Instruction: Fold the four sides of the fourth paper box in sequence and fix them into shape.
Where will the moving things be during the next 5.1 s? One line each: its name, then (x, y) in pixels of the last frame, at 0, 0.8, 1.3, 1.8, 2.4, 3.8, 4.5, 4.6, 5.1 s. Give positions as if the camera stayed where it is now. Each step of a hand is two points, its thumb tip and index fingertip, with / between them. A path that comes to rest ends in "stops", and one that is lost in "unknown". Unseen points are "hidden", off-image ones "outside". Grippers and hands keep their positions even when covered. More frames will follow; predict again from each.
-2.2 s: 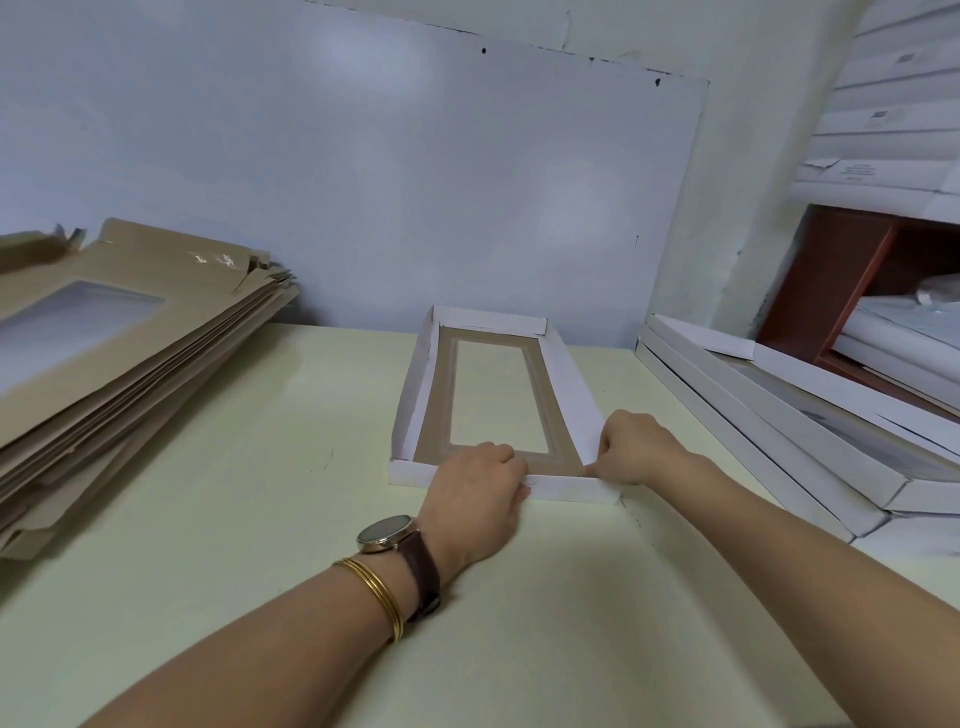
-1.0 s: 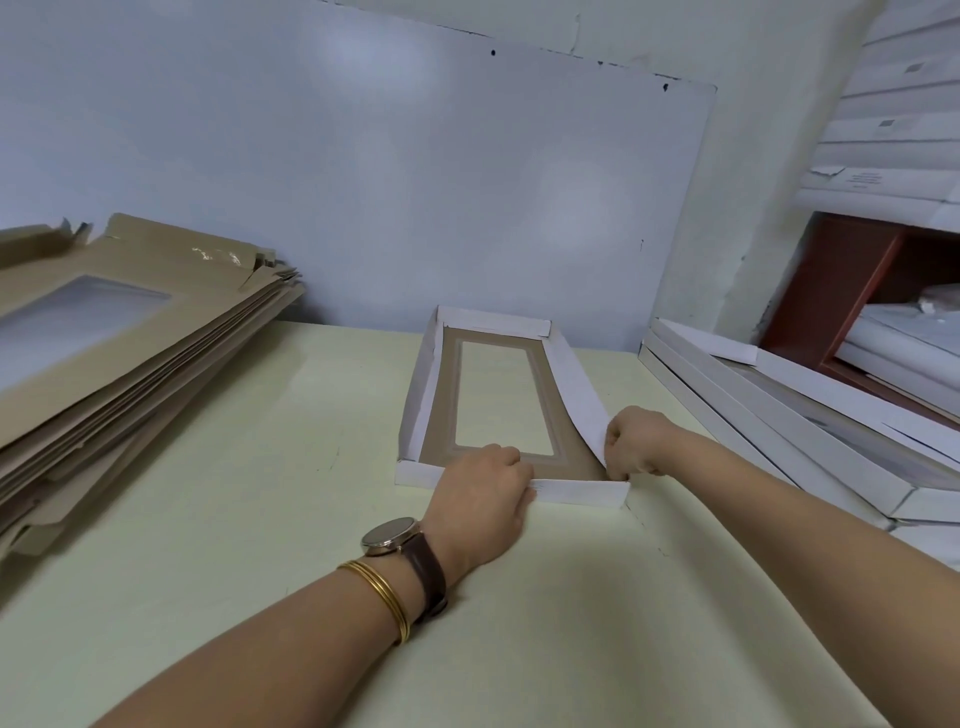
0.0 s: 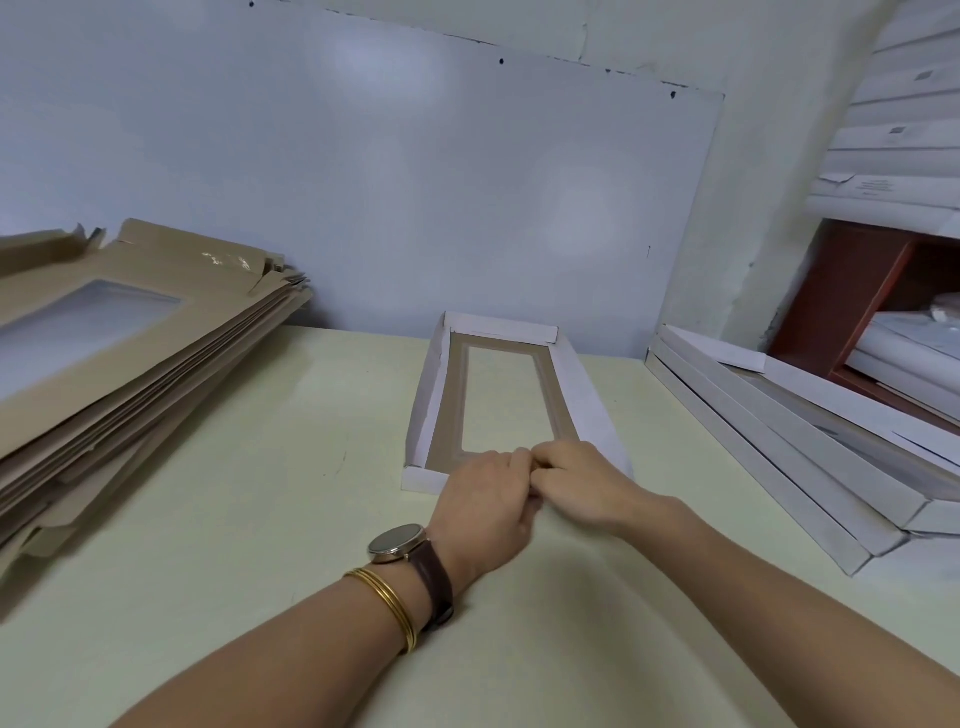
left hand: (537, 484)/(527, 470) (491, 448)/(487, 410) (424, 434)/(422, 422) (435, 453)/(427, 433) (435, 447)/(433, 441) (409, 454)/(422, 446) (405, 449)/(407, 415) (407, 448)/(392, 406) (410, 455)/(410, 442)
right hand: (537, 477)/(538, 492) (492, 492)/(448, 473) (495, 487)/(487, 503) (486, 487)/(436, 470) (486, 486)/(442, 469) (488, 491)/(447, 483) (543, 463)/(561, 506) (579, 454)/(590, 491) (615, 479)/(622, 488)

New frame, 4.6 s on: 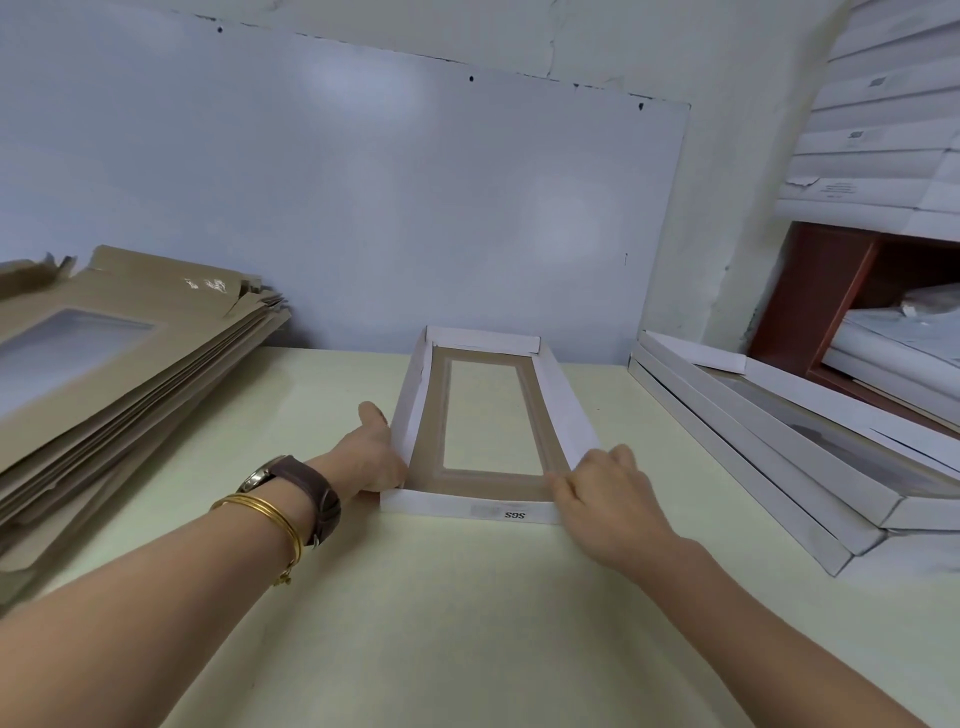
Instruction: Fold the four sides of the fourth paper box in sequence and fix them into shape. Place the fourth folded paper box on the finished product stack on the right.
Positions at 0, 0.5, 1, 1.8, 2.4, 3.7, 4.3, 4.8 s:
white folded paper box with window: (489, 417) (491, 418) (498, 416) (538, 421) (541, 419) hidden hidden hidden
left hand: (386, 468)/(370, 425) (389, 474)/(390, 462) (401, 467)/(409, 460) (472, 478)/(458, 474) (484, 461)/(461, 473) unknown
right hand: (558, 467)/(571, 504) (597, 490)/(605, 499) (594, 466)/(599, 470) (666, 464)/(656, 486) (663, 468)/(657, 477) unknown

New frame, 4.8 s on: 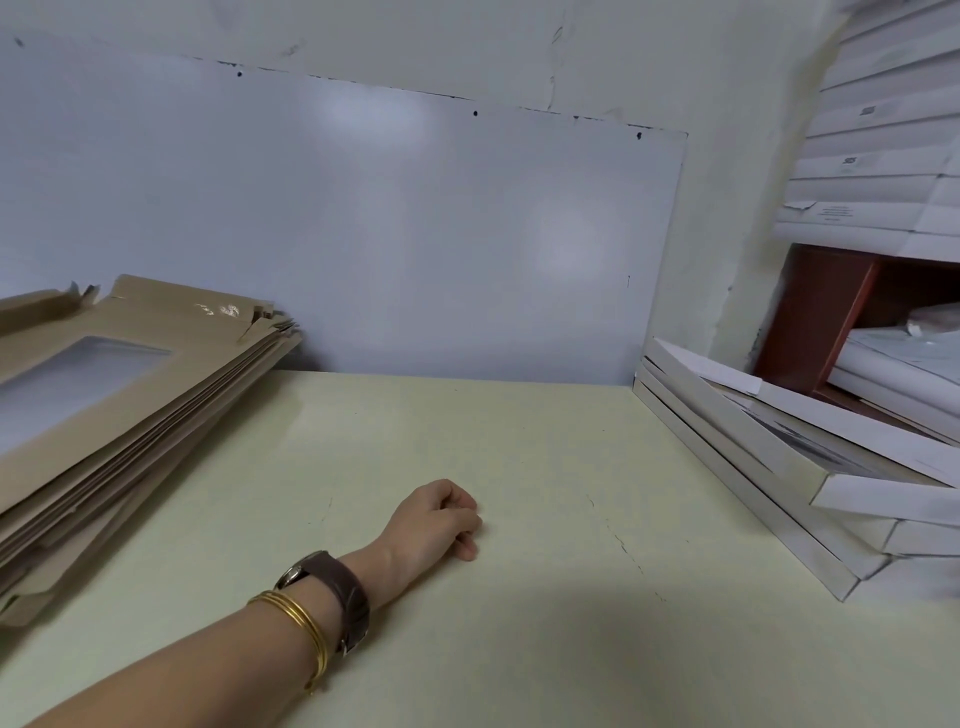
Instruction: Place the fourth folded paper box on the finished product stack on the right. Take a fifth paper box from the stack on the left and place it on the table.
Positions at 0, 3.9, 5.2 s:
brown and white box blank with window: (66, 383) (45, 380) (208, 380)

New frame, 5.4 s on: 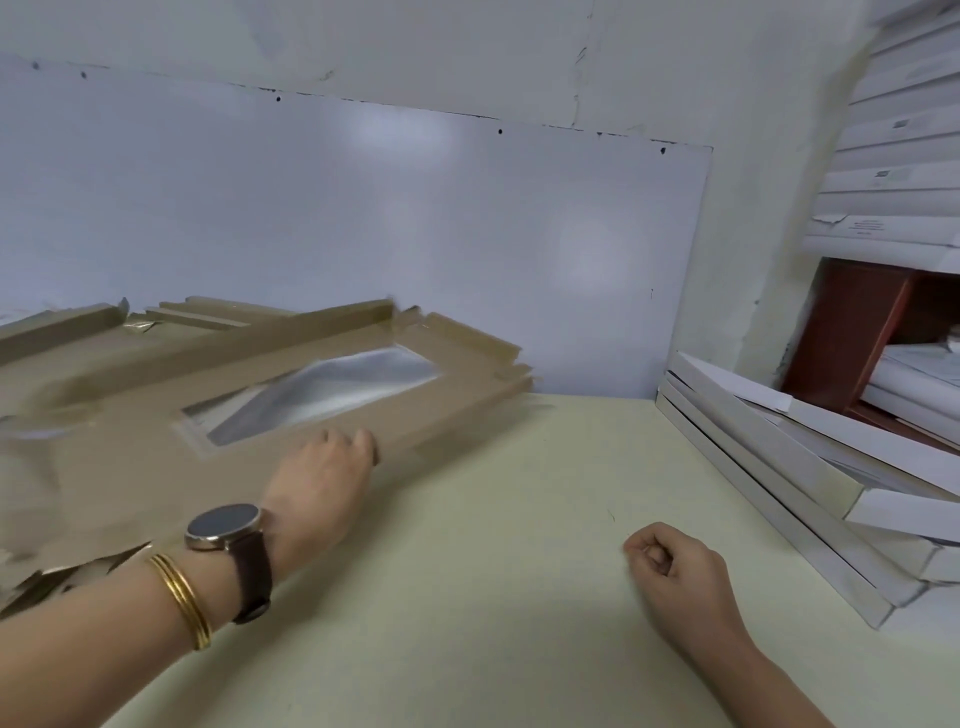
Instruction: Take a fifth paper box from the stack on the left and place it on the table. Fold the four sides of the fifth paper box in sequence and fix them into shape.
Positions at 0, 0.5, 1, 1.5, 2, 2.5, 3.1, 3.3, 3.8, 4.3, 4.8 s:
brown and white box blank with window: (318, 390) (469, 442) (499, 471) (503, 486) (500, 474) stops
left hand: (351, 462)/(365, 452) (463, 513)/(490, 483) (447, 555)/(498, 515) (385, 538)/(399, 539) (392, 499)/(379, 475) (437, 510)/(453, 476) (431, 512)/(420, 475) (404, 514)/(381, 473) (365, 503)/(354, 478) (366, 492)/(363, 462) (363, 464)/(342, 477)
right hand: (637, 558)/(628, 566) (635, 552)/(630, 516) (651, 571)/(615, 523) (691, 556)/(667, 571) (641, 514)/(649, 512) (528, 505)/(532, 466) (523, 533)/(542, 495) (606, 537)/(624, 503) (639, 518)/(647, 508) (652, 512)/(651, 490) (672, 486)/(684, 510)

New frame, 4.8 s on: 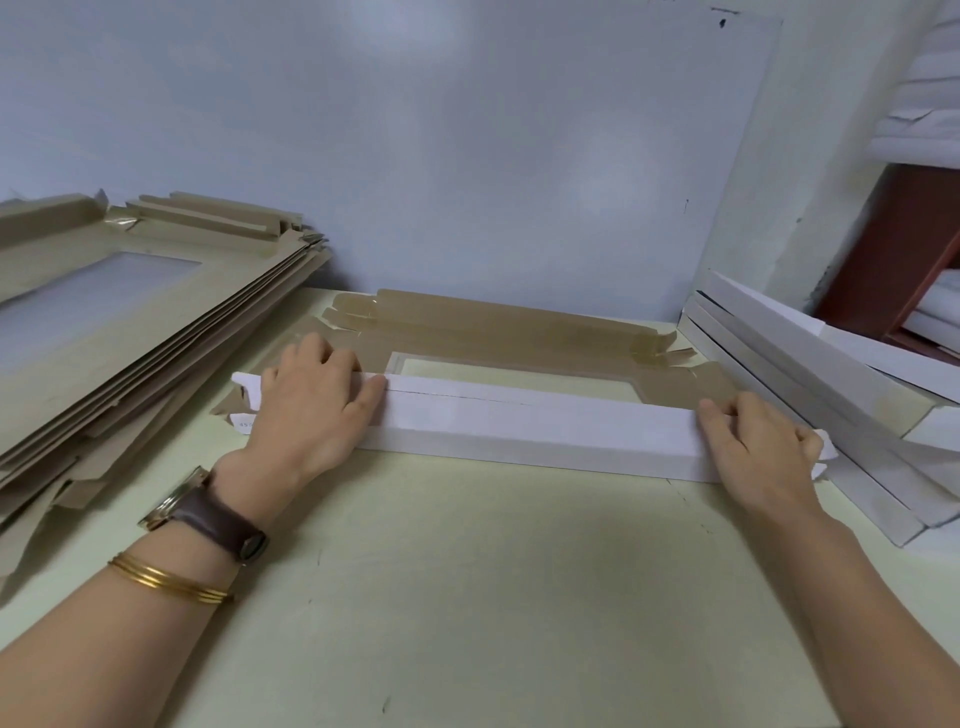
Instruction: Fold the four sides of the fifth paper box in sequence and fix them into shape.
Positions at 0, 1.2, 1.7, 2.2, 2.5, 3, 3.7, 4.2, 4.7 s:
brown and white box blank with window: (516, 387) (521, 398) (520, 398) (519, 399) (521, 401) (521, 406) stops
left hand: (377, 371)/(354, 384) (480, 486)/(491, 435) (384, 452)/(383, 407) (375, 460)/(366, 410) (380, 481)/(382, 440) (362, 441)/(348, 454) (358, 409)/(343, 437) (392, 429)/(366, 445) (450, 444)/(479, 413)
right hand: (709, 403)/(715, 430) (487, 497)/(505, 438) (687, 488)/(701, 448) (680, 505)/(681, 465) (685, 499)/(672, 470) (697, 476)/(708, 503) (685, 451)/(693, 476) (639, 453)/(657, 476) (530, 448)/(512, 423)

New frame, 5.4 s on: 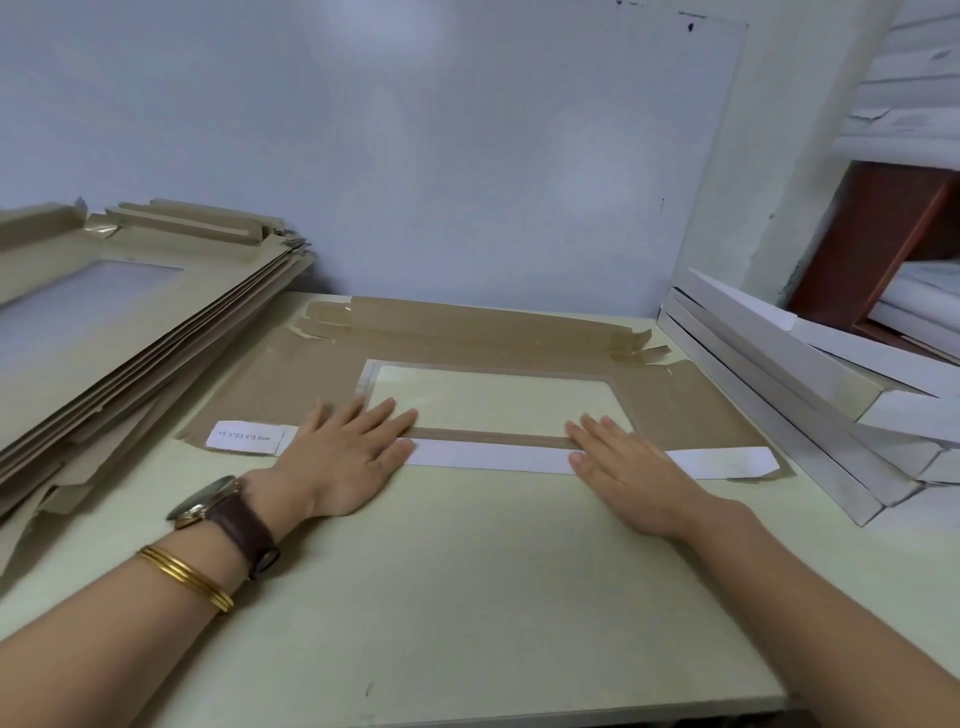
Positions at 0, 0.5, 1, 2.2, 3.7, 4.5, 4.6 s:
left hand: (409, 438)/(415, 402) (350, 429)/(356, 396) (381, 424)/(369, 387) (409, 455)/(457, 427) (383, 470)/(395, 468) (381, 428)/(385, 423) (389, 422)/(388, 411)
right hand: (574, 456)/(569, 419) (658, 456)/(645, 426) (658, 466)/(651, 437) (528, 447)/(534, 467) (466, 482)/(501, 492) (636, 471)/(633, 453) (636, 464)/(636, 442)

